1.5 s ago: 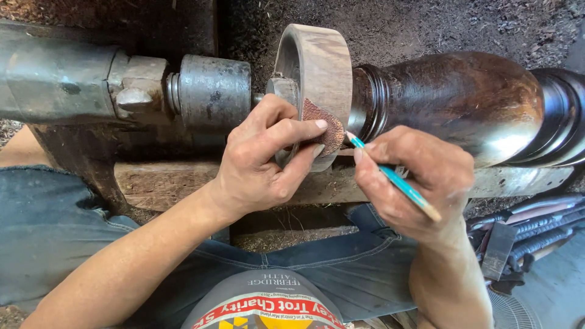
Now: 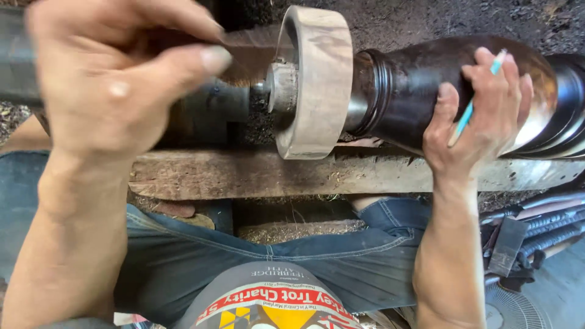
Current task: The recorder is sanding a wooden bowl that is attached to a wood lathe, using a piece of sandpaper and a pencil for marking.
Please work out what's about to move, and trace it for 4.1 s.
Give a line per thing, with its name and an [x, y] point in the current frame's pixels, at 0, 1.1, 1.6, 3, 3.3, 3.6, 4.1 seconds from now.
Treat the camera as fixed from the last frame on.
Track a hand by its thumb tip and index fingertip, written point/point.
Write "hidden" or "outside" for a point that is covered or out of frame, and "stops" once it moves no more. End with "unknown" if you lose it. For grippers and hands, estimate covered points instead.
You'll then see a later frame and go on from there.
teal pencil: [475, 101] [382, 162] [380, 162] [329, 197] [331, 193] [341, 196] [339, 191]
reddish-brown piece of sandpaper: [249, 50] [334, 117] stops
dark turned wooden workpiece with pale bowl-shaped end: [430, 93] [413, 104] stops
left hand: [209, 36]/[197, 22] [303, 123]/[308, 98] [305, 124]/[307, 108] [313, 117]/[287, 115] stops
right hand: [441, 89]/[452, 73] [343, 136]/[356, 137] [342, 138]/[354, 139] [312, 167]/[321, 168] [310, 158]/[319, 164] [312, 163]/[324, 164] [316, 157]/[325, 161]

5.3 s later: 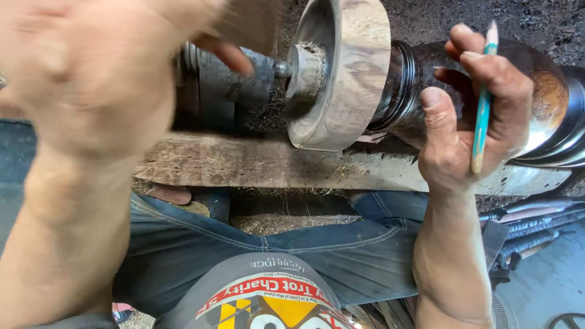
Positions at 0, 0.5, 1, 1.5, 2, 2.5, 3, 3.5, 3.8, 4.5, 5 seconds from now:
teal pencil: [484, 99] [412, 121] [409, 127] [408, 127] [486, 111] [462, 88] [431, 89] [414, 131] [404, 123] [404, 114] [423, 100]
reddish-brown piece of sandpaper: [251, 26] [360, 101] [357, 111] [354, 109] [353, 108] [354, 112] [353, 113] [358, 105] [347, 108] [344, 115] [350, 110]
dark turned wooden workpiece with pale bowl-shaped end: [443, 91] [460, 91] stops
left hand: [309, 56]/[301, 63] [342, 104]/[328, 93] [333, 114]/[334, 94] [335, 123]/[318, 74] [342, 121]/[323, 87] [344, 124]/[326, 95] [347, 124]/[327, 92] [345, 118]/[326, 89] [342, 119]/[324, 88] stops
right hand: [432, 89]/[475, 67] [360, 122]/[389, 99] [359, 126]/[389, 101] [359, 124]/[389, 101] [428, 108]/[440, 82] [428, 76]/[445, 70] [375, 88]/[414, 69] [371, 113]/[387, 104] [364, 107]/[385, 112] [363, 97]/[381, 104] [373, 84]/[393, 90]

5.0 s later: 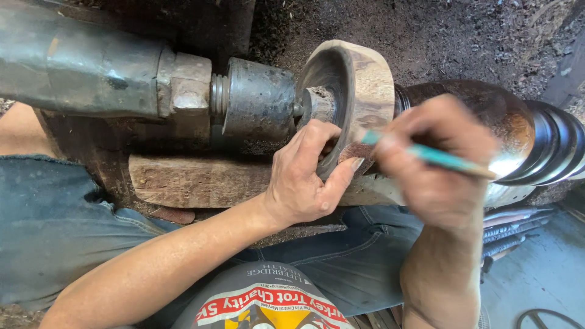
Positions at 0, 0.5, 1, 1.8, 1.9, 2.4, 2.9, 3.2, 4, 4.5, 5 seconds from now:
teal pencil: [426, 154] [430, 128] [435, 128] [436, 164] [426, 162] [425, 150] [452, 129] [445, 138] [411, 161] [509, 99] [455, 143]
reddish-brown piece of sandpaper: [360, 152] [361, 153] [360, 152] [360, 150] [355, 150] [353, 152] [360, 151] [360, 153] [349, 155] [356, 137] [341, 154]
left hand: [350, 159]/[338, 133] [352, 160]/[341, 134] [350, 159]/[340, 134] [354, 161]/[339, 132] [354, 160]/[339, 134] [354, 159]/[341, 134] [354, 160]/[338, 133] [354, 161]/[338, 134] [351, 160]/[340, 133] [340, 149]/[330, 144] [339, 161]/[358, 142]
right hand: [384, 137]/[401, 144] [390, 132]/[394, 117] [390, 131]/[397, 121] [381, 155]/[382, 143] [365, 156]/[377, 143] [368, 148]/[375, 139] [397, 129]/[399, 129] [398, 126]/[398, 129] [364, 151]/[368, 149] [494, 88]/[485, 78] [453, 124]/[462, 108]

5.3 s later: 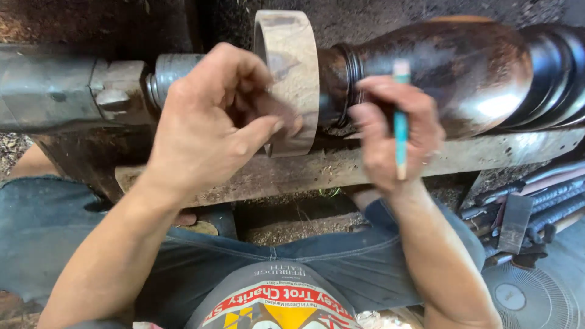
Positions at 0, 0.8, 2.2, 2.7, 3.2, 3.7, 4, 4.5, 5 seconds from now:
teal pencil: [401, 121] [368, 109] [339, 181] [339, 178] [331, 182] [340, 176] [329, 188] [384, 91] [352, 86]
reddish-brown piece of sandpaper: [276, 117] [294, 107] [293, 107] [293, 106] [294, 108] [293, 108] [292, 108] [292, 111] [285, 108]
left hand: [278, 127]/[271, 89] [290, 129]/[278, 82] [290, 129]/[277, 83] [291, 130]/[278, 83] [289, 129]/[277, 83] [288, 132]/[273, 92] [287, 133]/[276, 87] [286, 136]/[276, 90] [284, 135]/[264, 77]
right hand: [375, 101]/[388, 91] [316, 115]/[345, 94] [326, 169]/[340, 157] [323, 167]/[337, 158] [317, 163]/[328, 157] [323, 161]/[338, 155] [313, 171]/[324, 167] [337, 93]/[342, 88] [305, 85]/[313, 82]

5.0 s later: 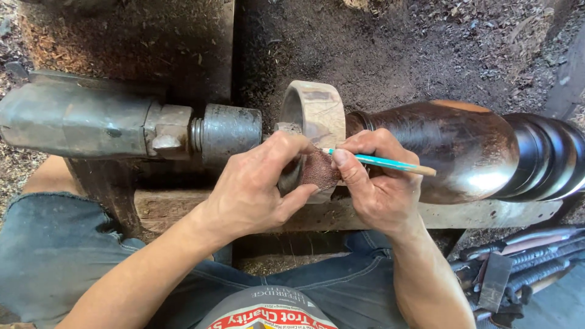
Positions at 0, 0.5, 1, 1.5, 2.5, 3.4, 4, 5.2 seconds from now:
teal pencil: [379, 162] [370, 158] [386, 182] [477, 174] [414, 183] [379, 173] [372, 185] [376, 179]
reddish-brown piece of sandpaper: [319, 170] [321, 171] [323, 168] [320, 170] [359, 138] [332, 149] [326, 160] [331, 160]
left hand: [313, 190]/[306, 144] [314, 192]/[313, 156] [315, 189]/[311, 161] [309, 189]/[306, 162] [355, 144]/[376, 114] [295, 151]/[293, 145] [316, 163]/[300, 155] [315, 157]/[300, 160]
right hand: [339, 154]/[345, 152] [333, 151]/[337, 147] [347, 169]/[351, 171] [424, 152]/[428, 152] [401, 159]/[407, 148] [345, 161]/[346, 165] [344, 176]/[349, 173] [344, 177]/[347, 174]

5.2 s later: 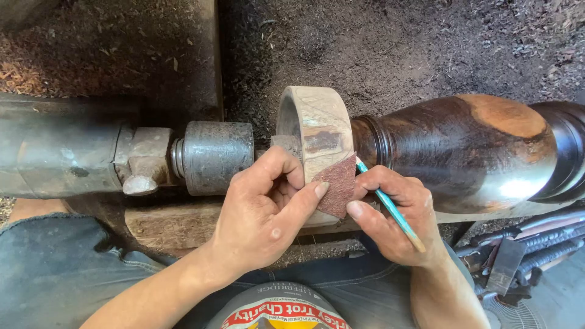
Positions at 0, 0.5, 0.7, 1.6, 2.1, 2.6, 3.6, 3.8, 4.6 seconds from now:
teal pencil: [389, 204] [384, 206] [384, 206] [370, 235] [366, 233] [365, 233] [405, 263] [403, 297] [334, 274]
reddish-brown piece of sandpaper: [336, 186] [333, 186] [333, 187] [329, 213] [331, 211] [330, 210] [333, 202] [335, 204] [341, 197]
left hand: [317, 188]/[299, 193] [300, 176]/[297, 186] [295, 173]/[298, 187] [316, 218]/[301, 211] [320, 224]/[297, 215] [321, 221]/[299, 217] [323, 202]/[301, 204] [325, 203]/[322, 189] [330, 190]/[301, 198]
right hand: [351, 201]/[355, 197] [342, 199]/[351, 200] [341, 201]/[349, 199] [332, 222]/[341, 219] [329, 227]/[347, 225] [329, 221]/[347, 221] [378, 248]/[382, 234] [371, 261]/[372, 228] [319, 241]/[329, 252]

